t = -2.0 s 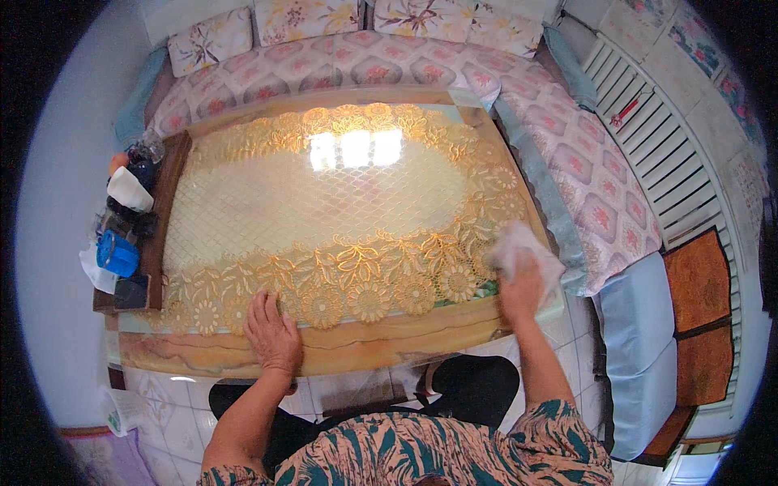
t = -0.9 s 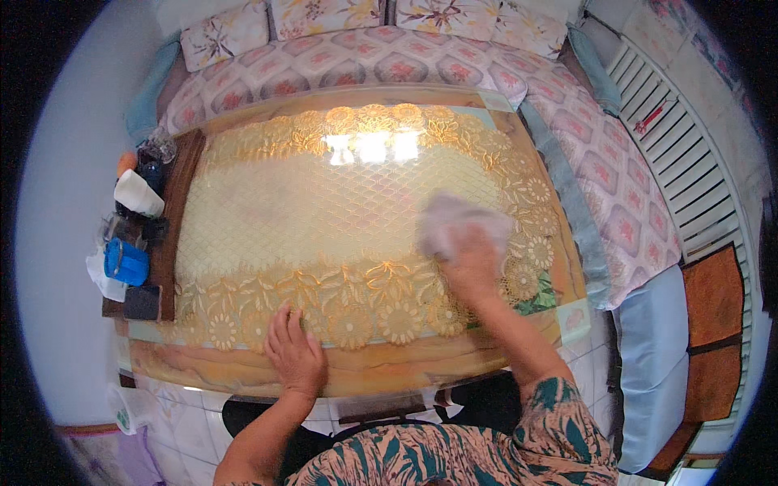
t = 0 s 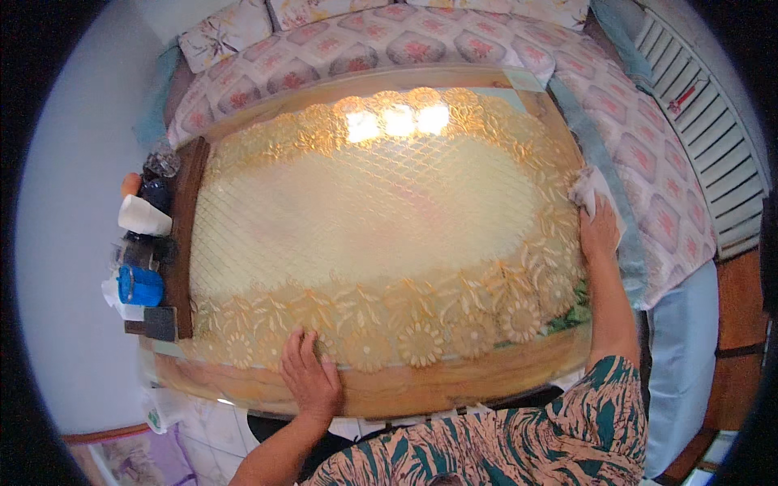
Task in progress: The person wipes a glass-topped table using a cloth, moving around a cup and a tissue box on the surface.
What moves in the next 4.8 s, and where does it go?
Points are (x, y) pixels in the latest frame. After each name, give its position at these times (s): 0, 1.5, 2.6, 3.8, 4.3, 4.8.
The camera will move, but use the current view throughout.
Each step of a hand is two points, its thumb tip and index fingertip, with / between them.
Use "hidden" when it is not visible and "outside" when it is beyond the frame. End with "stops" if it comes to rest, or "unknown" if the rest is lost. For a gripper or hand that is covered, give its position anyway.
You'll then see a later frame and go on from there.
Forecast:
pale pink cleaning cloth: (596, 202) (579, 320) (348, 368) (421, 240) (368, 230) (471, 201)
left hand: (325, 362)/(310, 334) (314, 344)/(303, 320) (226, 352)/(217, 345) (226, 363)/(221, 355) stops
right hand: (580, 211)/(596, 193) (556, 346)/(574, 317) (359, 403)/(336, 373) (417, 279)/(422, 244) (357, 267)/(365, 232) (465, 228)/(476, 196)

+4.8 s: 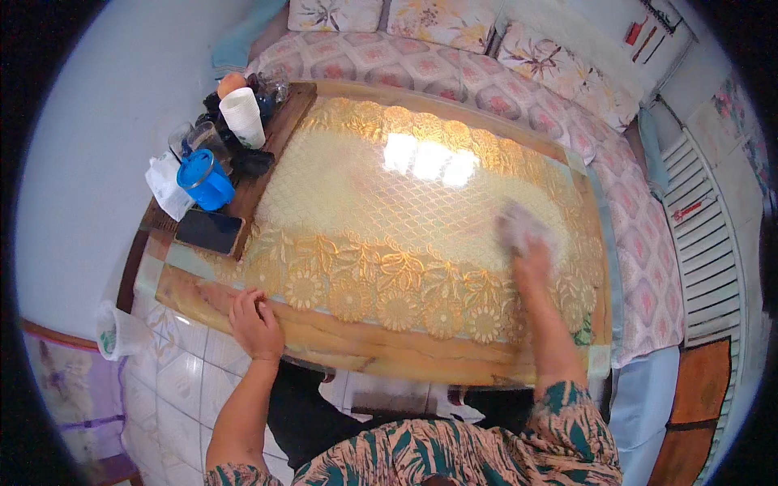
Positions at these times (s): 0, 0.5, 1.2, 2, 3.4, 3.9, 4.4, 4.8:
pale pink cleaning cloth: (525, 236) (387, 181) (531, 287) (358, 325) (350, 314) (343, 311) (335, 317) (324, 307)
left hand: (261, 305)/(259, 296) (263, 307)/(260, 297) (268, 301)/(265, 291) (401, 358)/(398, 326) (317, 326)/(330, 315) (309, 313)/(320, 301) (368, 355)/(374, 319) (356, 333)/(358, 305)
right hand: (515, 254)/(529, 233) (371, 210)/(377, 181) (511, 312)/(528, 286) (464, 364)/(477, 339) (476, 362)/(483, 346) stops

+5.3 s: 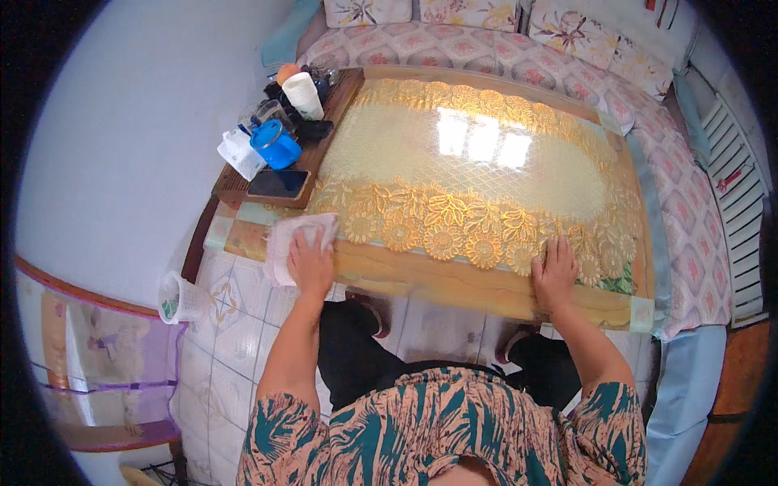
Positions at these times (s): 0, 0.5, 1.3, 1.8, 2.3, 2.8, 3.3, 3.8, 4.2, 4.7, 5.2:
pale pink cleaning cloth: (300, 247) (449, 233) (519, 203) (401, 128) (377, 167) (423, 232) (278, 242) (236, 232) (223, 236) (298, 245) (354, 257)
left hand: (330, 250)/(319, 228) (482, 262)/(479, 233) (546, 230)/(551, 212) (431, 134)/(422, 119) (404, 178)/(397, 157) (456, 259)/(456, 228) (305, 242)/(293, 223) (252, 230)/(240, 217) (243, 231)/(233, 219) (327, 251)/(313, 227) (388, 278)/(380, 248)
right hand: (537, 260)/(552, 240) (537, 266)/(552, 243) (535, 274)/(553, 249) (536, 281)/(555, 254) (535, 275)/(552, 247) (545, 261)/(557, 241) (468, 262)/(479, 234) (472, 273)/(481, 241) (465, 275)/(475, 243) (460, 266)/(471, 236) (476, 269)/(482, 241)

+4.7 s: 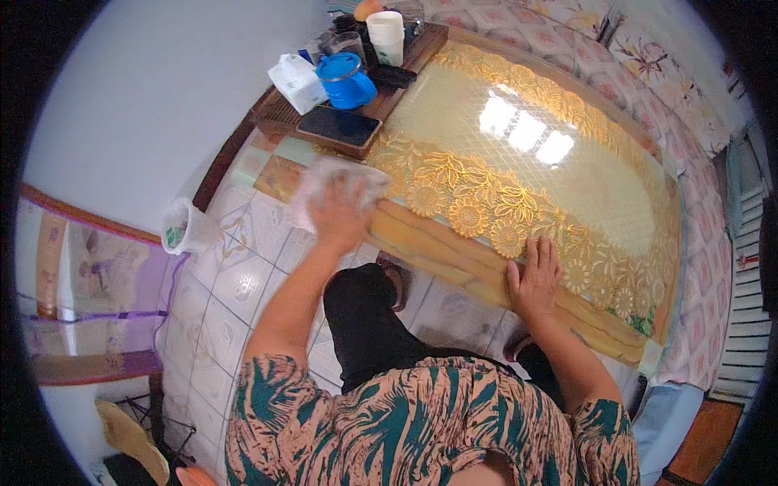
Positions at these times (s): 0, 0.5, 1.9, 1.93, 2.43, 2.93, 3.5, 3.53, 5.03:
pale pink cleaning cloth: (339, 196) (403, 225) (261, 202) (262, 203) (282, 213) (263, 220) (234, 232) (228, 225) (289, 172)
left hand: (371, 210)/(361, 179) (435, 257)/(435, 222) (272, 202)/(275, 200) (270, 201)/(274, 198) (286, 204)/(285, 200) (321, 224)/(323, 224) (225, 228)/(234, 232) (224, 221)/(230, 224) (313, 193)/(311, 162)
right hand: (513, 264)/(534, 237) (526, 272)/(541, 246) (541, 302)/(561, 269) (541, 302)/(562, 270) (569, 325)/(591, 297) (567, 317)/(594, 285) (541, 305)/(560, 271) (540, 305)/(559, 271) (525, 303)/(546, 271)

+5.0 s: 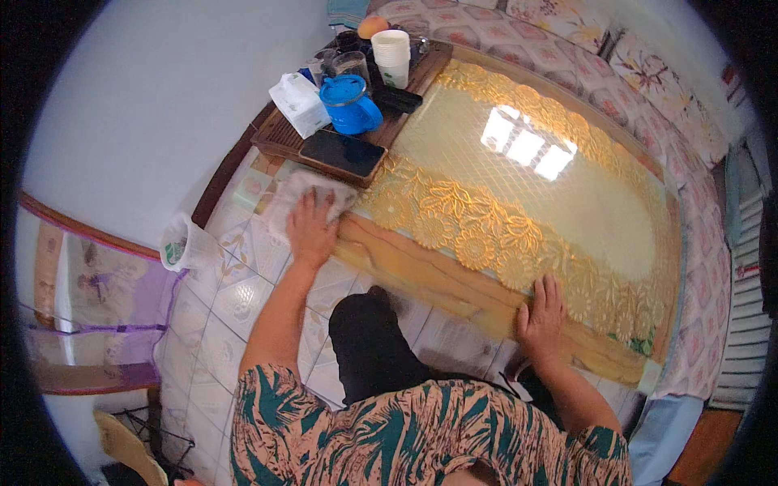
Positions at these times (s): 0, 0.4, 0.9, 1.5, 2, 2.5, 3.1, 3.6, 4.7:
pale pink cleaning cloth: (309, 204) (475, 258) (486, 269) (549, 302) (549, 302) (615, 324) (496, 255) (638, 354) (652, 325)
left hand: (334, 222)/(329, 193) (496, 295)/(506, 264) (502, 279)/(501, 252) (526, 309)/(539, 278) (453, 250)/(445, 225) (452, 252)/(443, 226) (446, 249)/(441, 226) (440, 250)/(436, 229) (429, 246)/(420, 226)
right hand: (525, 306)/(541, 280) (528, 300)/(544, 278) (500, 292)/(516, 285) (572, 313)/(587, 301) (506, 307)/(543, 280) (592, 317)/(613, 302) (465, 283)/(474, 249) (622, 332)/(642, 327) (638, 311)/(654, 303)

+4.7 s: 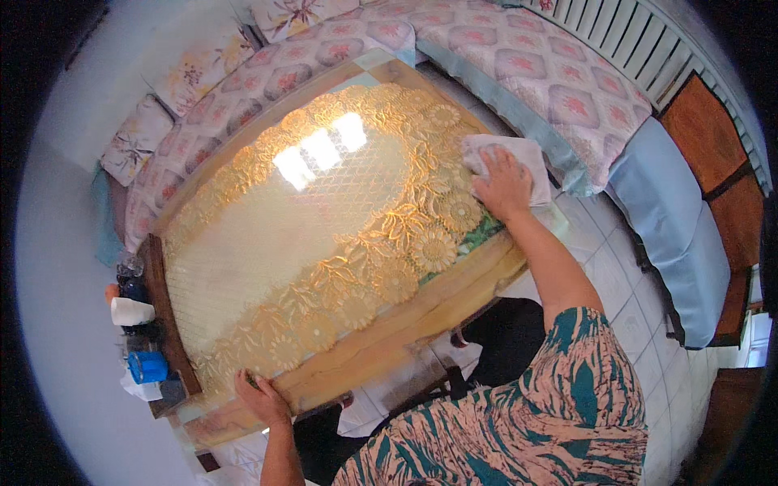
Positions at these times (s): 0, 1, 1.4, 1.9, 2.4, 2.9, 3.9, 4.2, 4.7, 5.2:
pale pink cleaning cloth: (507, 169) (464, 266) (537, 224) (393, 315) (419, 231) (345, 248) (445, 284) (466, 264) (331, 344) (350, 339)
right hand: (475, 181)/(482, 152) (445, 304)/(432, 271) (497, 237)/(506, 207) (394, 354)/(373, 327) (388, 257)/(386, 223) (337, 278)/(325, 249) (434, 311)/(421, 281) (437, 289)/(442, 256) (326, 379)/(313, 346) (399, 330)/(392, 305)

